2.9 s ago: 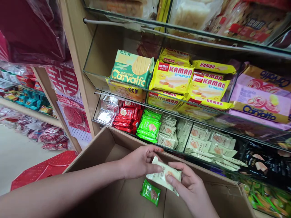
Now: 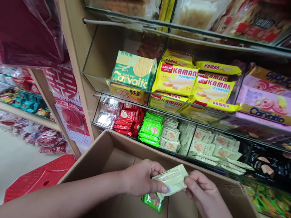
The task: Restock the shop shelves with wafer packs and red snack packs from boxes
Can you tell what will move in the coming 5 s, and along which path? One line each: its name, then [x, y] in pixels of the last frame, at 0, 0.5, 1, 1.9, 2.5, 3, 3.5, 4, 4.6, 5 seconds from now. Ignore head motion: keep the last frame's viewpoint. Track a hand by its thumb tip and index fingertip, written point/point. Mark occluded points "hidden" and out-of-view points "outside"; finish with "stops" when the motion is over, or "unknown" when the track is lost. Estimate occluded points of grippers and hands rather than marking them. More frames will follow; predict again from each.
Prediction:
pale green wafer pack: hidden hidden hidden outside outside [165, 207] [168, 184] [166, 174] [179, 138] [170, 135]
left hand: [175, 194]/[171, 185] [167, 171]/[171, 154] [167, 164]/[167, 162] outside/[153, 216] outside outside/[169, 192] [173, 195]/[168, 170] [168, 177]/[164, 156] [164, 196]/[167, 178] [159, 215]/[167, 204]
right hand: [185, 178]/[188, 189] [184, 191]/[182, 174] [187, 174]/[183, 167] [176, 139]/[176, 138] outside [176, 203]/[176, 202] [178, 192]/[176, 178] [179, 176]/[179, 158] [187, 143]/[188, 137] [177, 134]/[173, 130]

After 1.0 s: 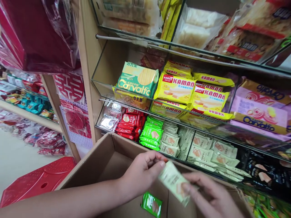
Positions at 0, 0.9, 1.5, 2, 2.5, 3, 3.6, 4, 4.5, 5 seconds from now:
pale green wafer pack: hidden outside outside [164, 208] [168, 186] [166, 176] [178, 143] [170, 140] hidden hidden
left hand: [167, 167]/[167, 165] outside outside outside/[169, 195] [172, 197]/[167, 174] [167, 180]/[164, 160] [163, 200]/[167, 182] outside/[166, 208] [158, 208]/[165, 201] [156, 176]/[159, 176]
right hand: [185, 177]/[182, 171] [176, 144]/[176, 143] outside [175, 206]/[175, 206] [177, 195]/[175, 182] [178, 180]/[178, 163] [186, 148]/[187, 142] [176, 139]/[173, 135] [173, 140]/[173, 133] [156, 148]/[155, 136]

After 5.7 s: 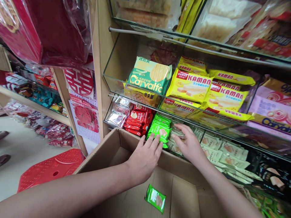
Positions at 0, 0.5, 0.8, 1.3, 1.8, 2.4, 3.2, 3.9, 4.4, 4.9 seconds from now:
pale green wafer pack: hidden hidden hidden hidden hidden [192, 127] [209, 158] [182, 138] [181, 138] [180, 138]
left hand: [158, 163]/[164, 144] [157, 165]/[163, 144] [157, 165]/[164, 144] [181, 141]/[177, 123] [177, 132]/[169, 120] [175, 132]/[169, 119] [182, 134]/[176, 132] [170, 144]/[174, 135] [169, 146]/[170, 128] [158, 134]/[161, 125]
right hand: [174, 135]/[173, 126] [181, 129]/[178, 126] [173, 118]/[168, 118] [171, 117]/[169, 119] [174, 114]/[171, 117] [197, 130]/[201, 129] [227, 165]/[223, 164] [191, 136]/[192, 136] [186, 139]/[187, 133] [178, 130]/[174, 126]

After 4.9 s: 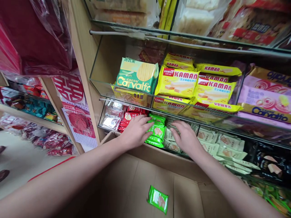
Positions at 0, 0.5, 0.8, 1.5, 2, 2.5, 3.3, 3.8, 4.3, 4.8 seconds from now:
bright green wafer pack: [158, 199] [158, 199] [158, 199] [158, 199] [158, 199] [155, 200] [173, 164] [177, 123] [165, 120] [158, 118]
left hand: [153, 134]/[155, 124] [150, 131]/[150, 122] [150, 131]/[150, 122] [149, 131]/[149, 122] [148, 130]/[149, 123] [145, 128]/[149, 122] [162, 155]/[163, 149] [173, 135]/[160, 125] [171, 135]/[160, 127] [168, 136]/[162, 121]
right hand: [172, 128]/[169, 125] [158, 118]/[159, 116] [155, 119]/[156, 120] [157, 117]/[158, 112] [161, 182]/[157, 179] [163, 204]/[156, 195] [182, 167]/[179, 159] [184, 128]/[183, 123] [170, 121]/[168, 118] [165, 117]/[161, 118]

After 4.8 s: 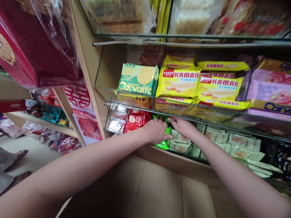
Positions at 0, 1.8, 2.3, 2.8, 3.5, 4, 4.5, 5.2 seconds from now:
open cardboard box: [157, 188] outside outside [150, 184] stops
bright green wafer pack: [160, 133] [160, 133] [160, 133] [160, 133] [158, 133] [171, 123] [166, 117] hidden
left hand: [174, 138]/[167, 123] outside/[64, 197] outside/[89, 176] [128, 150]/[134, 138] [156, 145]/[156, 124] [158, 146]/[157, 131] [158, 147]/[157, 137] [158, 147]/[157, 137]

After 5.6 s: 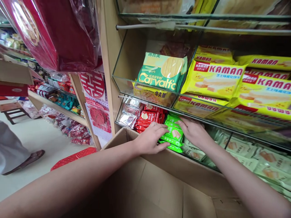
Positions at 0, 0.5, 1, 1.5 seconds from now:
bright green wafer pack: [173, 133] [173, 133] [177, 137] [187, 133]
left hand: [170, 146]/[172, 133] [163, 145]/[171, 129] [168, 139]/[167, 133] [168, 146]/[167, 134]
right hand: [180, 123]/[177, 119] [177, 143]/[173, 139] [183, 141]/[180, 137] [192, 137]/[193, 132]

